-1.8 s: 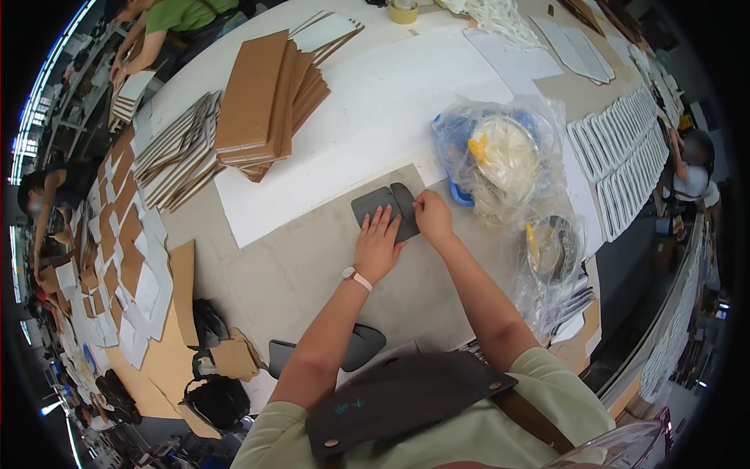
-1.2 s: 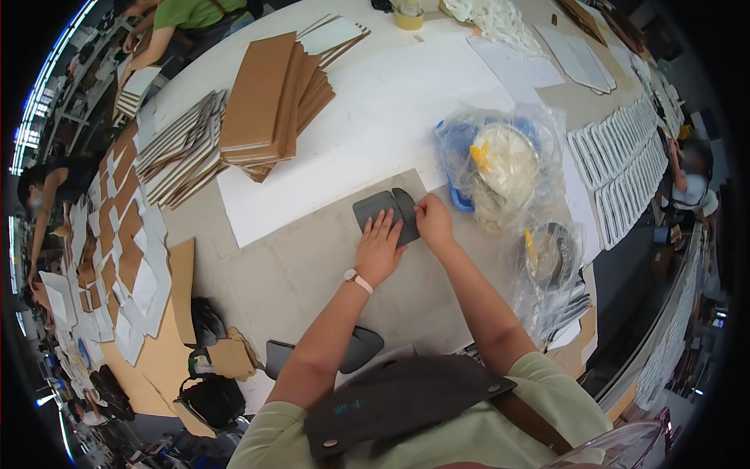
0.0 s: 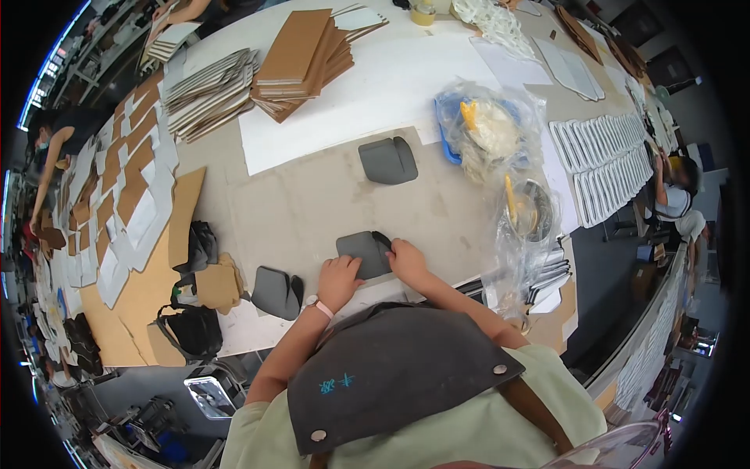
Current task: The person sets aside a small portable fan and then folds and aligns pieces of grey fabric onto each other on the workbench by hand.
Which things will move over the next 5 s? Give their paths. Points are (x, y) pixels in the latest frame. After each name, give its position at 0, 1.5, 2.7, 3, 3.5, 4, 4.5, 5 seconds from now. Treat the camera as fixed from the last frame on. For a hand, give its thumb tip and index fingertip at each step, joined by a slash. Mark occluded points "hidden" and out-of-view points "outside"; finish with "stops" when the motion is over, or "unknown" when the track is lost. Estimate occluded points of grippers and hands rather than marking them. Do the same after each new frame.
grey fabric piece with flap: (364, 253) (376, 220) (389, 167) stops
left hand: (363, 278)/(361, 262) (363, 238)/(364, 230) (376, 182)/(372, 175) (375, 182)/(369, 173) (374, 184)/(368, 174) stops
right hand: (384, 252)/(394, 250) (399, 222)/(397, 223) (414, 166)/(417, 171) (414, 167)/(418, 173) (412, 163)/(418, 166) stops

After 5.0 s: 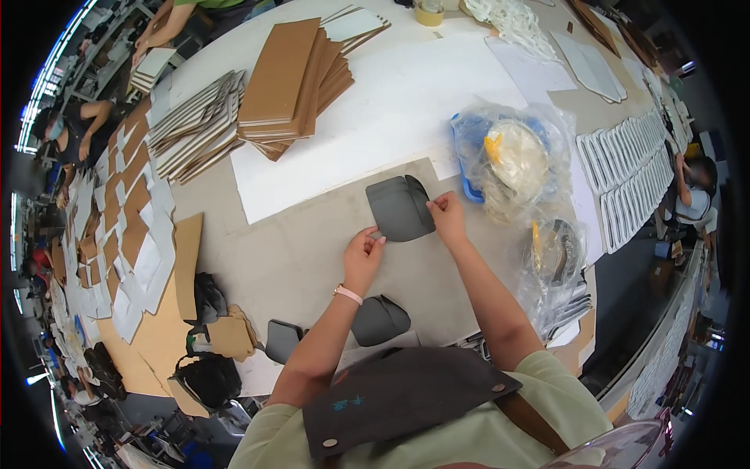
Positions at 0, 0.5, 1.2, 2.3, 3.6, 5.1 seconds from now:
grey fabric piece with flap: (380, 320) (377, 319) (379, 318) (384, 322) (404, 222) (403, 218)
left hand: (382, 240)/(377, 230) (376, 349)/(371, 330) (377, 347)/(374, 340) (373, 341)/(365, 338) (394, 244)/(392, 237) (398, 235)/(392, 213)
right hand: (429, 203)/(436, 206) (400, 322)/(411, 309) (408, 319)/(413, 316) (420, 329)/(425, 329) (432, 225)/(438, 221) (433, 210)/(438, 208)

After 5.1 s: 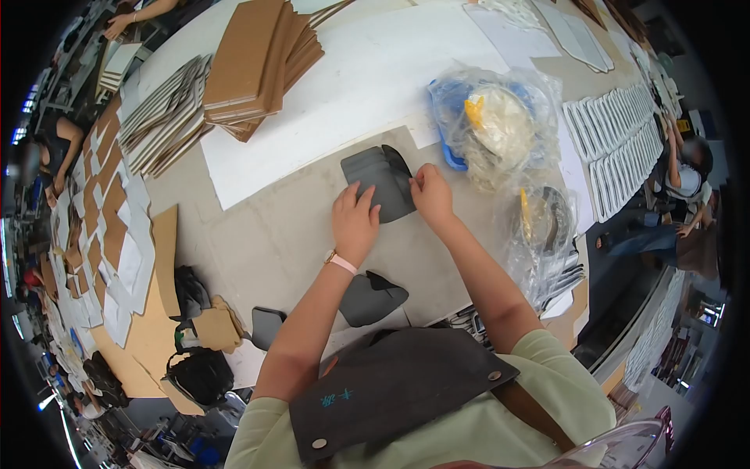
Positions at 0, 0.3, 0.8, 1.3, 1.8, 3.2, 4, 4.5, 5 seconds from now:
left hand: (376, 208)/(368, 185) (395, 198)/(386, 168) (397, 202)/(390, 170) (397, 202)/(393, 171) (344, 193)/(336, 180) (184, 247)/(175, 245) (297, 230)/(296, 218) (361, 208)/(360, 197) (360, 208)/(360, 197)

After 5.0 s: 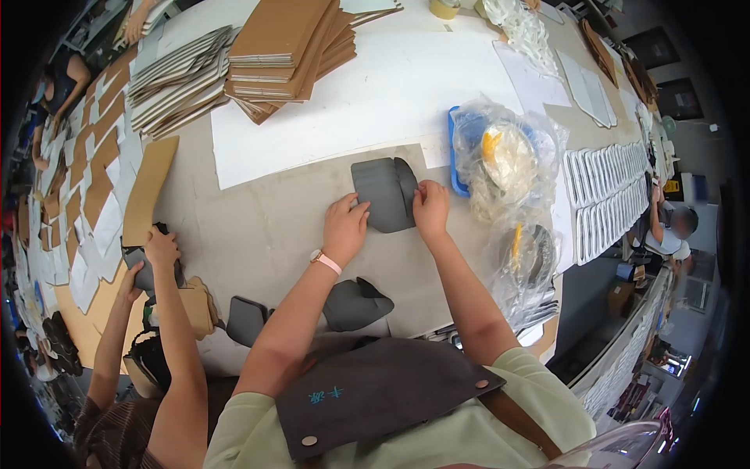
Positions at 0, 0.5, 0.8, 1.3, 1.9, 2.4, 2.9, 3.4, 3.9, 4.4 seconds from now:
left hand: (365, 214)/(366, 203) (354, 183)/(352, 178) (357, 182)/(351, 181) (355, 180)/(354, 179) (356, 182)/(353, 182) (355, 185)/(354, 180) (361, 190)/(359, 186) (380, 194)/(379, 176) (393, 208)/(391, 175) (392, 209)/(390, 175)
right hand: (419, 192)/(420, 188) (402, 192)/(405, 192) (402, 193)/(405, 193) (402, 193)/(405, 193) (401, 195)/(405, 196) (402, 195)/(405, 196) (402, 196)/(405, 197) (419, 196)/(423, 196) (421, 195)/(423, 196) (417, 215)/(418, 207)

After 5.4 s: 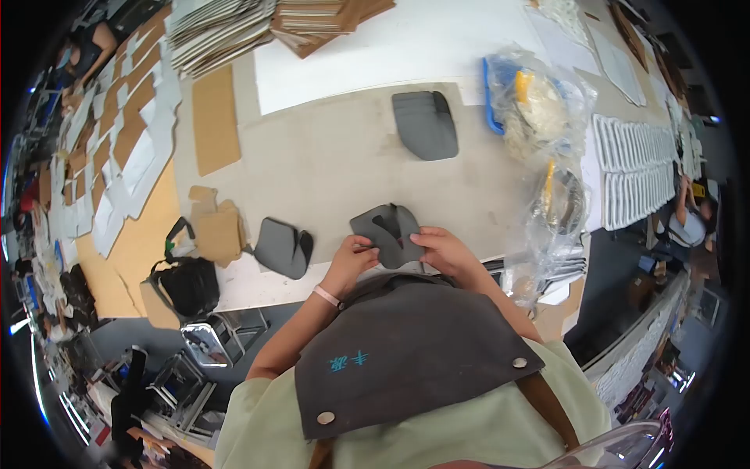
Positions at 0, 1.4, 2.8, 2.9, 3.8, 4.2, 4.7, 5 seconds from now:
grey fabric piece with flap: (390, 236) (429, 137) stops
stack of grey fabric pieces: (377, 230) (377, 230) (377, 230) (377, 230) (390, 245) (386, 242) (384, 241) (388, 246)
left hand: (375, 249)/(370, 241) (409, 151)/(406, 141) (410, 153)/(406, 140) (410, 151)/(406, 139) (375, 247)/(379, 231) (368, 246)/(368, 226) (365, 253)/(355, 231) (374, 254)/(366, 247)
right hand: (416, 232)/(412, 238) (453, 140)/(461, 141) (455, 138)/(459, 141) (456, 136)/(460, 141) (411, 231)/(415, 225) (417, 243)/(418, 236) (412, 246)/(417, 233) (414, 242)/(424, 234)

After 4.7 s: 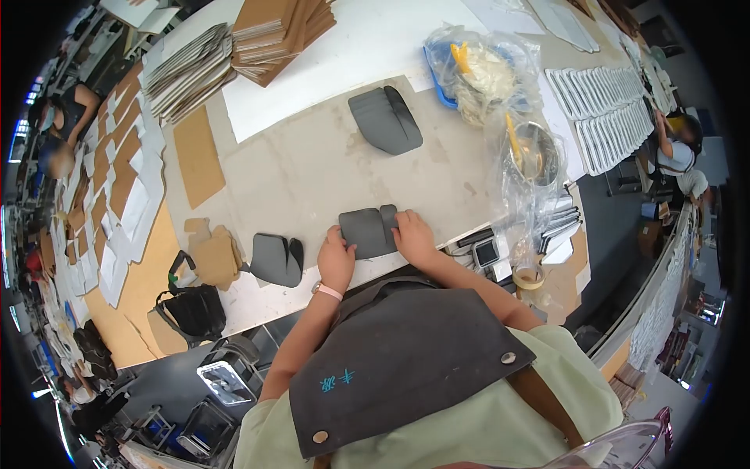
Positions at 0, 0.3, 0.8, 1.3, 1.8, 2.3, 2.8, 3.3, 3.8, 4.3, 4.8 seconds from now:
grey fabric piece with flap: (369, 231) (371, 233) (399, 196) (388, 171) (398, 142) (391, 137) (391, 137) (392, 136) (393, 134) (390, 132) (385, 133)
left hand: (352, 247)/(338, 227) (360, 244)/(352, 240) (397, 209)/(397, 211) (385, 180)/(390, 171) (383, 154)/(381, 156) (379, 151)/(369, 150) (382, 152)/(372, 149) (379, 151)/(372, 146) (382, 148)/(375, 142) (377, 150)/(370, 145) (357, 129)/(355, 122)
right hand: (396, 230)/(398, 217) (397, 226)/(405, 216) (428, 189)/(416, 195) (409, 182)/(398, 183) (427, 139)/(431, 132) (420, 130)/(423, 122) (415, 127)/(418, 128) (417, 128)/(421, 130) (417, 127)/(422, 130) (409, 126)/(413, 122) (402, 123)/(406, 122)

